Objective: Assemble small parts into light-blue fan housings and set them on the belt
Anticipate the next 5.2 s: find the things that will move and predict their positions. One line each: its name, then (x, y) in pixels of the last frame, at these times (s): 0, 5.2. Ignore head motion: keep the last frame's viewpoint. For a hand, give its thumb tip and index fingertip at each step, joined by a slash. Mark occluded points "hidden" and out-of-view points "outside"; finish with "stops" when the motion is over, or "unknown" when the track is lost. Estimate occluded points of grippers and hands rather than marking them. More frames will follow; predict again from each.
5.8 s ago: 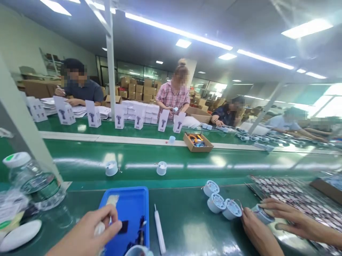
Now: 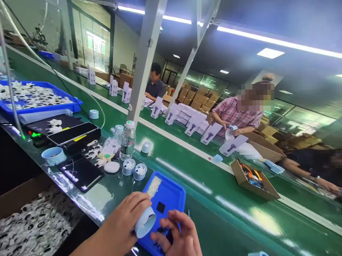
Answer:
light-blue fan housing: (146, 147) (179, 180)
left hand: (141, 225)/(158, 206) (179, 171)/(177, 176)

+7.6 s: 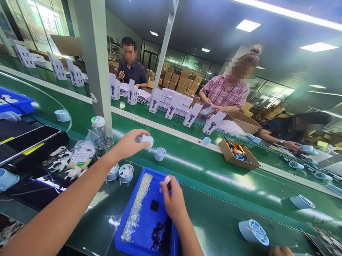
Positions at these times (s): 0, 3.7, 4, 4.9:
white screwdriver: (166, 181) hidden (175, 201) (171, 191)
light-blue fan housing: (146, 141) (167, 167) stops
light-blue fan housing: (75, 128) (75, 128) (129, 150) (104, 185)
left hand: (149, 143)/(148, 138) (158, 146)/(156, 145) (145, 139)/(144, 137) (113, 180)/(112, 168)

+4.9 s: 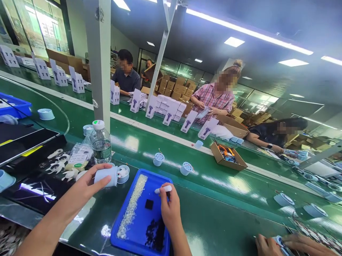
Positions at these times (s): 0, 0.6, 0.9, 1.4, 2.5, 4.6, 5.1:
white screwdriver: (164, 189) (159, 194) (162, 190) (160, 190) (165, 210) (114, 255) (140, 218)
light-blue fan housing: (106, 177) (103, 184) (103, 186) (104, 191) (110, 197) hidden (139, 191)
left hand: (112, 176)/(110, 167) (108, 181)/(108, 172) (106, 185)/(106, 177) (108, 188)/(109, 181) (117, 190)/(116, 185) unknown
right hand: (162, 189)/(159, 192) (159, 190)/(157, 194) (161, 190)/(159, 191) (159, 189)/(158, 192) (164, 207)/(162, 210) (201, 226)/(181, 230) (156, 219)/(149, 215)

